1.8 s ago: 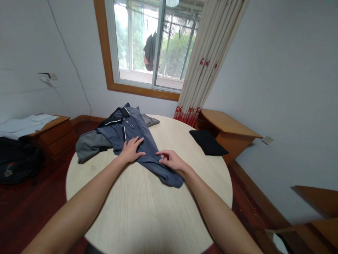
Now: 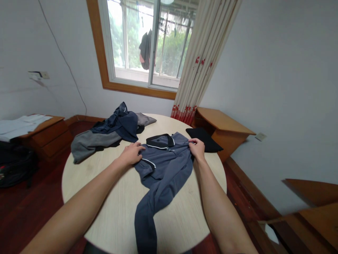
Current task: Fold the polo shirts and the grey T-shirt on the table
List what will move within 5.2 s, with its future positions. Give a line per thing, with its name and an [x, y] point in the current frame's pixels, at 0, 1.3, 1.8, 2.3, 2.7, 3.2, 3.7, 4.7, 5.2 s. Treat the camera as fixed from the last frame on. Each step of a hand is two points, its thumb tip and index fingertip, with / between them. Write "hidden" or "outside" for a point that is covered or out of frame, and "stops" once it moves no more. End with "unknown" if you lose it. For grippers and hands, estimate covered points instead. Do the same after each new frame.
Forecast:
blue-grey polo shirt with white-trimmed black collar: [165, 169] [155, 162] [156, 163] [151, 157] [150, 155] [152, 149] stops
left hand: [141, 156]/[145, 150] [119, 132]/[121, 127] [155, 162]/[155, 155] [143, 150]/[143, 147] [143, 148]/[143, 147] [145, 150]/[146, 148] [157, 167]/[159, 159] [134, 136]/[133, 134] [145, 158]/[148, 147]
right hand: [191, 144]/[189, 142] [179, 142]/[177, 143] [175, 152]/[171, 144] [172, 147]/[169, 142] [155, 176]/[150, 162] [176, 142]/[173, 144] unknown

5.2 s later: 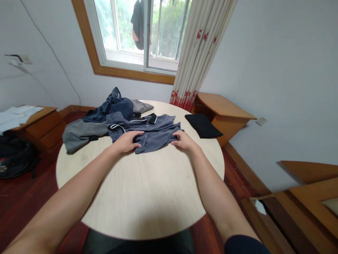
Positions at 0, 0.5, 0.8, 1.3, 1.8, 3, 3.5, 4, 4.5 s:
blue-grey polo shirt with white-trimmed black collar: [150, 135] [145, 141] [147, 166] [149, 168] [154, 174] [153, 160] [153, 162] [153, 165] [153, 165]
left hand: [141, 145]/[144, 135] [80, 110]/[96, 122] [116, 124]/[122, 128] [146, 146]/[146, 139] [151, 172]/[152, 159] [147, 127]/[145, 122] [140, 128]/[139, 127] [143, 130]/[141, 126] [138, 125]/[140, 129]
right hand: [172, 142]/[171, 138] [219, 127]/[202, 125] [178, 129]/[176, 128] [168, 140]/[168, 133] [175, 156]/[177, 148] [165, 127]/[168, 123] [187, 129]/[186, 129] [175, 127]/[178, 128] [179, 122]/[181, 124]

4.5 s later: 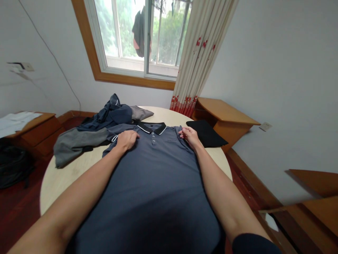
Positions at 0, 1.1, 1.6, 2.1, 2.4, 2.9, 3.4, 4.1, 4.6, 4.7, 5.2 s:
left hand: [136, 134]/[139, 137] [145, 138]/[144, 141] [145, 136]/[144, 142] [145, 136]/[145, 143] [147, 140]/[145, 137] [147, 140]/[144, 134] [147, 140]/[143, 134] [147, 141]/[145, 135] [128, 140]/[124, 141] [125, 138]/[121, 141] [120, 137]/[119, 135]
right hand: [181, 130]/[182, 131] [175, 134]/[174, 136] [176, 137]/[175, 137] [199, 130]/[194, 129] [202, 134]/[203, 131] [206, 132]/[204, 128] [172, 138]/[174, 133] stops

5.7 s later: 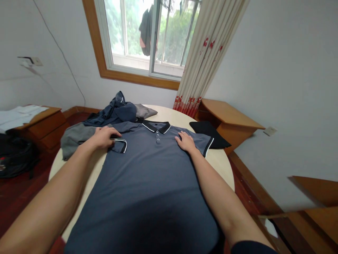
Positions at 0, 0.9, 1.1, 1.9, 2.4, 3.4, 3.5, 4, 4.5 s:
left hand: [113, 141]/[121, 137] [142, 145]/[142, 138] [142, 145]/[141, 137] [151, 134]/[149, 129] [149, 129]/[144, 123] [160, 148]/[157, 140] [157, 148]/[154, 140] [126, 134]/[125, 133] [106, 135]/[100, 137]

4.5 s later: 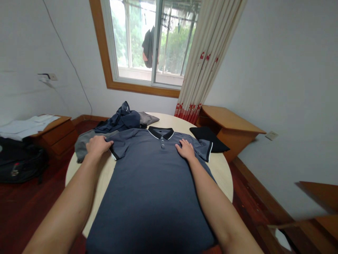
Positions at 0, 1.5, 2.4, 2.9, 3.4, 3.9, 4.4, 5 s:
left hand: [114, 141]/[108, 143] [140, 151]/[135, 142] [136, 133]/[136, 130] [143, 142]/[138, 136] [146, 138]/[144, 134] [148, 140]/[146, 135] [147, 140]/[147, 138] [146, 139]/[148, 138]
right hand: [176, 145]/[180, 141] [178, 147]/[181, 142] [179, 147]/[181, 143] [179, 147]/[181, 143] [179, 147]/[181, 143] [192, 143]/[192, 140] [207, 149]/[211, 143] [193, 144]/[192, 135]

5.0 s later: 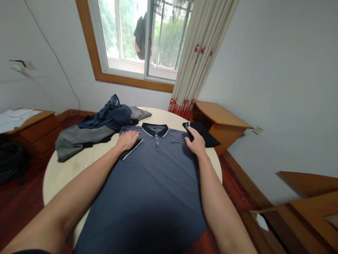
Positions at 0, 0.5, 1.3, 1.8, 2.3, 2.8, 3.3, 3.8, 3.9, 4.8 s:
left hand: [137, 134]/[139, 133] [141, 138]/[140, 134] [138, 138]/[139, 139] [140, 137]/[139, 138] [142, 138]/[137, 134] [143, 136]/[138, 130] [147, 133]/[143, 126] [143, 129]/[141, 124] [142, 131]/[141, 126] [140, 137]/[138, 134]
right hand: [185, 139]/[185, 130] [178, 144]/[181, 140] [175, 141]/[175, 143] [175, 139]/[175, 141] [174, 141]/[176, 137] [169, 135]/[174, 132] [165, 132]/[170, 127] [165, 130]/[171, 127] [164, 132]/[170, 128] [165, 139]/[169, 135]

